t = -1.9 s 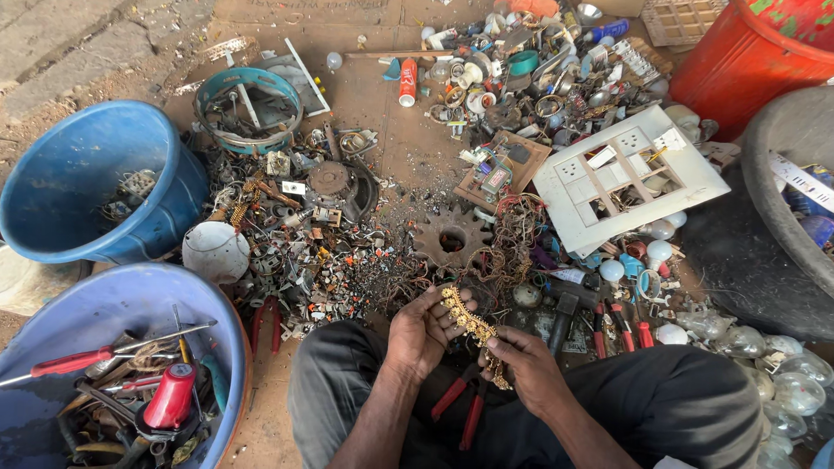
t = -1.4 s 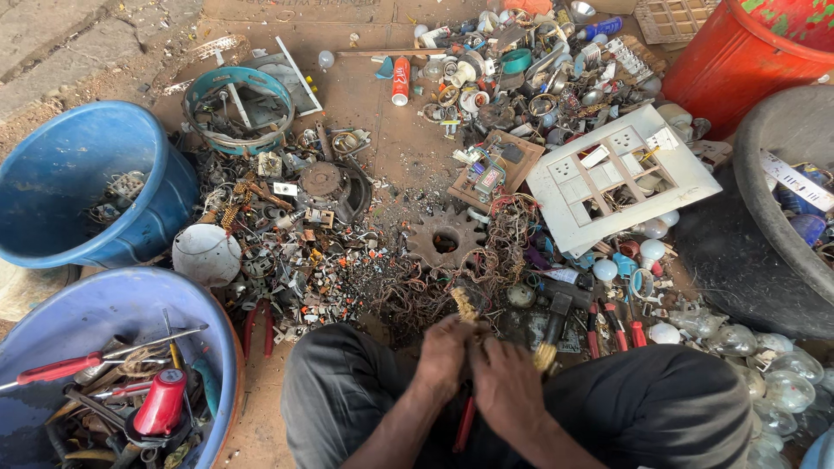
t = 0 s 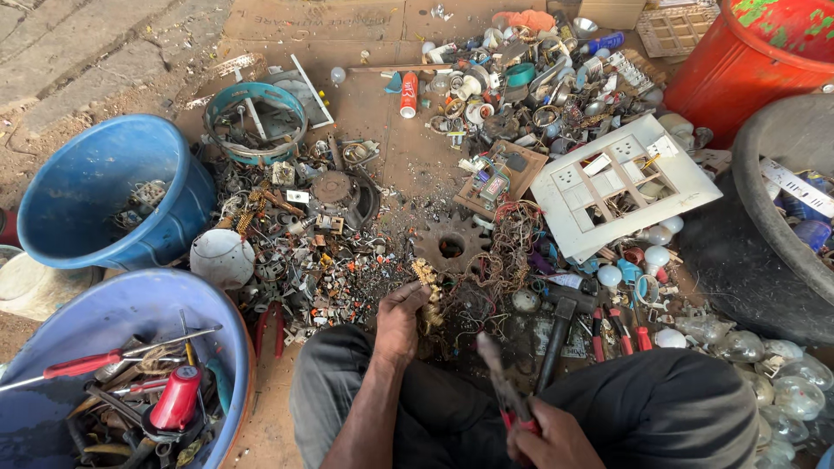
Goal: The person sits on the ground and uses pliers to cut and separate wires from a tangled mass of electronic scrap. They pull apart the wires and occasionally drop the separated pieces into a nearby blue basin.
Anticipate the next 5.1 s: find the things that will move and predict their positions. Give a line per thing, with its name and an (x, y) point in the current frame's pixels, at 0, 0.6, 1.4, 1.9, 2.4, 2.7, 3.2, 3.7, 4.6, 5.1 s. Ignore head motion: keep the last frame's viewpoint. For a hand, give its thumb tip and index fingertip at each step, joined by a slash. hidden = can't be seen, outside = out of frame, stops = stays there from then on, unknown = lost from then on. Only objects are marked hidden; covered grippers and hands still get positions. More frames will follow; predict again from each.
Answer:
gold-colored ornate necklace: (429, 294) (443, 287) (462, 315) (466, 319) (461, 305) (453, 309) (443, 297) (449, 297) (452, 300) (455, 301)
red-handled cutting pliers: (508, 397) (478, 378) (481, 383) (489, 383) (492, 375) (490, 376) (481, 366) (471, 374) (478, 376) (480, 377)
left hand: (425, 292)/(425, 283) (440, 302)/(443, 294) (451, 316)/(462, 302) (457, 319)/(467, 307) (456, 310)/(462, 303) (452, 306)/(455, 302) (443, 298)/(448, 296) (446, 301)/(451, 310) (445, 305)/(450, 314) (450, 307)/(455, 316)
right hand: (518, 434)/(521, 438) (485, 420)/(469, 395) (490, 421)/(477, 407) (472, 405)/(493, 421) (482, 389)/(497, 412) (483, 384)/(486, 400) (481, 391)/(484, 393) (479, 398)/(465, 399) (478, 395)/(475, 401) (474, 387)/(484, 410)

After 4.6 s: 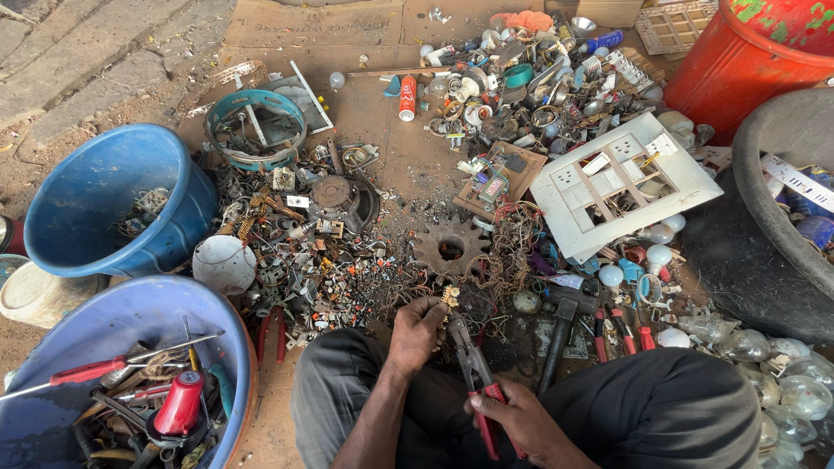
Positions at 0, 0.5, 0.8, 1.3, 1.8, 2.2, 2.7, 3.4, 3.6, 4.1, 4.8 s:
gold-colored ornate necklace: (450, 301) (453, 302) (455, 300) (447, 313) (450, 305) (457, 305) (464, 308) (445, 307) (438, 329) (434, 321) (456, 320)
red-handled cutting pliers: (477, 378) (480, 379) (481, 375) (493, 372) (474, 380) (477, 380) (483, 378) (488, 373) (487, 372) (485, 372) (481, 331)
left hand: (443, 306)/(448, 315) (448, 308)/(453, 317) (450, 306)/(458, 310) (441, 303)/(448, 302) (447, 305)/(452, 303) (451, 310)/(456, 306) (459, 308)/(465, 315) (439, 305)/(444, 298) (430, 303)/(438, 304) (425, 296)/(431, 297) (452, 308)/(459, 303)
right hand: (477, 397)/(474, 403) (473, 389)/(484, 412) (474, 387)/(478, 412) (482, 389)/(483, 384) (479, 409)/(468, 404) (481, 404)/(469, 396) (479, 395)/(468, 398) (481, 398)/(481, 398) (480, 394)/(487, 391) (481, 397)/(478, 387) (458, 341)/(464, 327)

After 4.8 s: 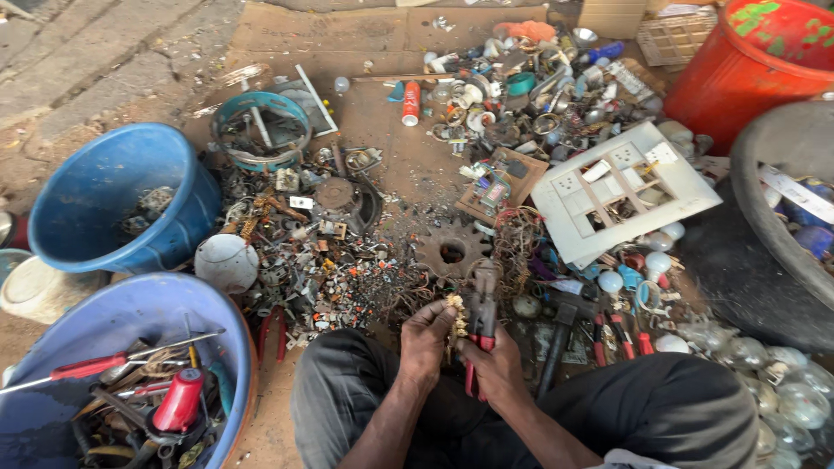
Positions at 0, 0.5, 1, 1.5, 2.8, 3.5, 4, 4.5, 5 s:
gold-colored ornate necklace: (456, 320) (449, 310) (435, 294) (435, 292) (436, 299) (436, 288) (450, 291) (457, 296) (442, 290)
red-handled cutting pliers: (481, 331) (492, 339) (465, 369) (462, 369) (477, 365) (465, 374) stops
left hand: (452, 308)/(459, 303) (448, 306)/(451, 306) (435, 300)/(435, 293) (437, 302)/(440, 304) (432, 298)/(435, 294) (441, 301)/(439, 293) (446, 310)/(447, 301) (446, 315)/(450, 308) (442, 303)/(445, 295)
right hand: (458, 341)/(463, 327) (477, 346)/(478, 340) (461, 395)/(457, 382) (460, 396)/(452, 378) (464, 370)/(463, 369) (456, 394)/(455, 388) (459, 396)/(459, 392) (465, 395)/(463, 395) (450, 376)/(457, 398)

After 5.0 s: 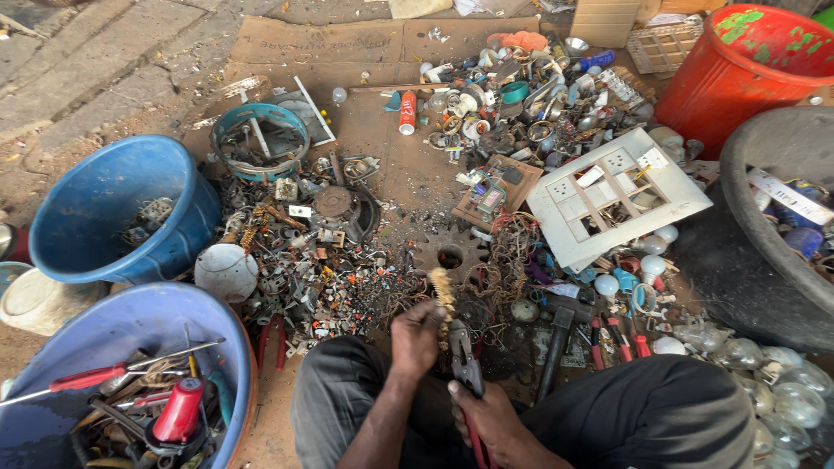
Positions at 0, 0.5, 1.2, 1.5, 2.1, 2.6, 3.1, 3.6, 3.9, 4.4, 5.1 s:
gold-colored ornate necklace: (443, 298) (427, 296) (444, 302) (451, 308) (442, 300) (426, 297) (432, 295) (435, 310) (439, 308) (440, 309) (434, 313)
left hand: (443, 311)/(446, 304) (430, 304)/(427, 296) (439, 322)/(439, 304) (439, 328)/(445, 310) (441, 317)/(444, 302) (432, 317)/(422, 294) (434, 319)/(426, 291) (432, 320)/(424, 286) (433, 322)/(429, 289) (438, 316)/(429, 288) (428, 313)/(408, 278)
right hand: (452, 384)/(459, 406) (462, 388)/(468, 399) (457, 404)/(458, 405) (458, 404)/(463, 407) (463, 376)/(463, 394) (462, 386)/(467, 395) (459, 393)/(465, 388) (457, 397)/(465, 389) (458, 398)/(466, 389) (451, 379)/(459, 396) (457, 384)/(457, 377)

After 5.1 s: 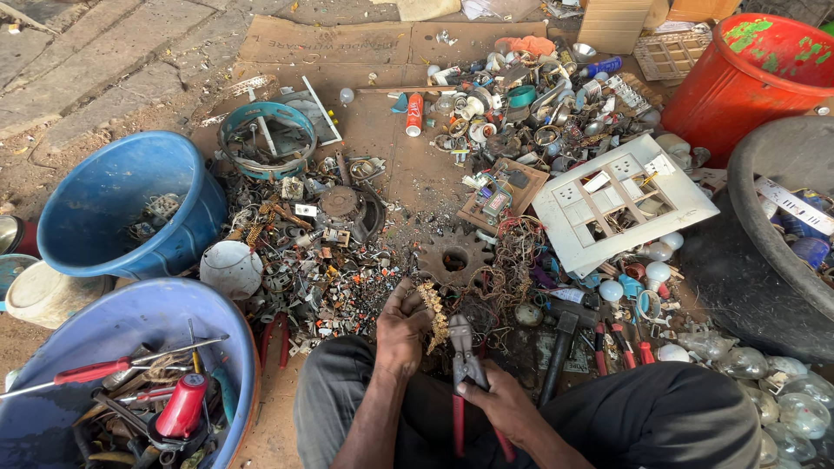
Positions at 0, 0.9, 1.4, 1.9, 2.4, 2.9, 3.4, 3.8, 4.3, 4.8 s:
gold-colored ornate necklace: (435, 314) (452, 312) (451, 310) (445, 323) (432, 309) (440, 308) (444, 314) (449, 316) (450, 307) (432, 309)
red-handled cutting pliers: (469, 379) (464, 395) (466, 391) (485, 369) (472, 385) (463, 394) (466, 395) (467, 395) (468, 387) (472, 384)
left hand: (430, 314)/(409, 278) (432, 326)/(437, 279) (434, 327)/(434, 280) (446, 318)/(436, 293) (436, 318)/(411, 278) (435, 324)/(424, 277) (434, 330)/(431, 282) (434, 334)/(439, 284) (444, 324)/(437, 284) (432, 319)/(408, 283)
right hand: (457, 385)/(458, 378) (458, 408)/(456, 402) (454, 391)/(458, 406) (472, 366)/(470, 375) (461, 392)/(462, 395) (454, 402)/(453, 399) (457, 407)/(459, 404) (455, 406)/(459, 406) (453, 384)/(456, 391) (458, 380)/(455, 383)

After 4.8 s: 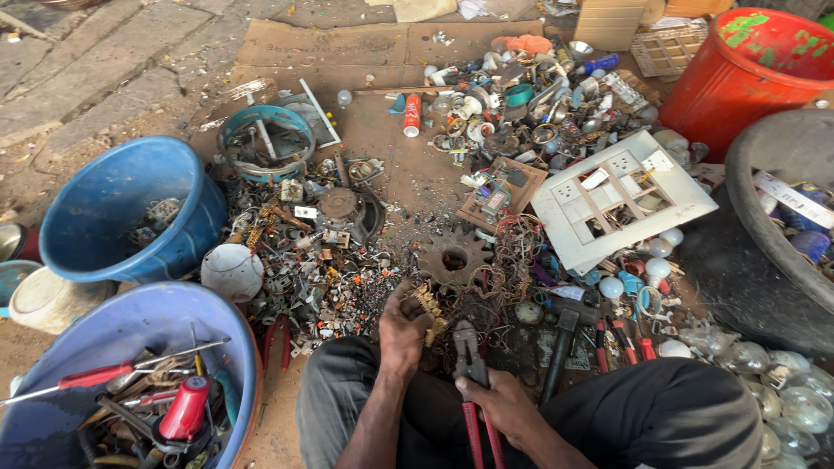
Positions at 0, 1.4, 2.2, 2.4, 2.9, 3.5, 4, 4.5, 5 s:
gold-colored ornate necklace: (431, 310) (418, 295) (430, 294) (440, 298) (441, 300) (437, 302) (435, 318) (425, 304) (424, 299)
red-handled cutting pliers: (473, 384) (461, 381) (460, 380) (465, 381) (468, 381) (469, 379) (485, 364) (465, 378) (462, 387)
left hand: (432, 319)/(407, 284) (420, 309)/(392, 275) (430, 315)/(411, 274) (430, 316)/(422, 273) (431, 319)/(424, 274) (439, 316)/(410, 275) (430, 312)/(413, 285) (427, 309)/(400, 279) (428, 310)/(402, 276)
right hand: (459, 381)/(456, 383) (464, 411)/(453, 395) (477, 417)/(455, 401) (475, 419)/(460, 407) (459, 401)/(467, 384) (452, 390)/(457, 400) (471, 368)/(465, 367) (458, 397)/(456, 391) (456, 406)/(450, 396)

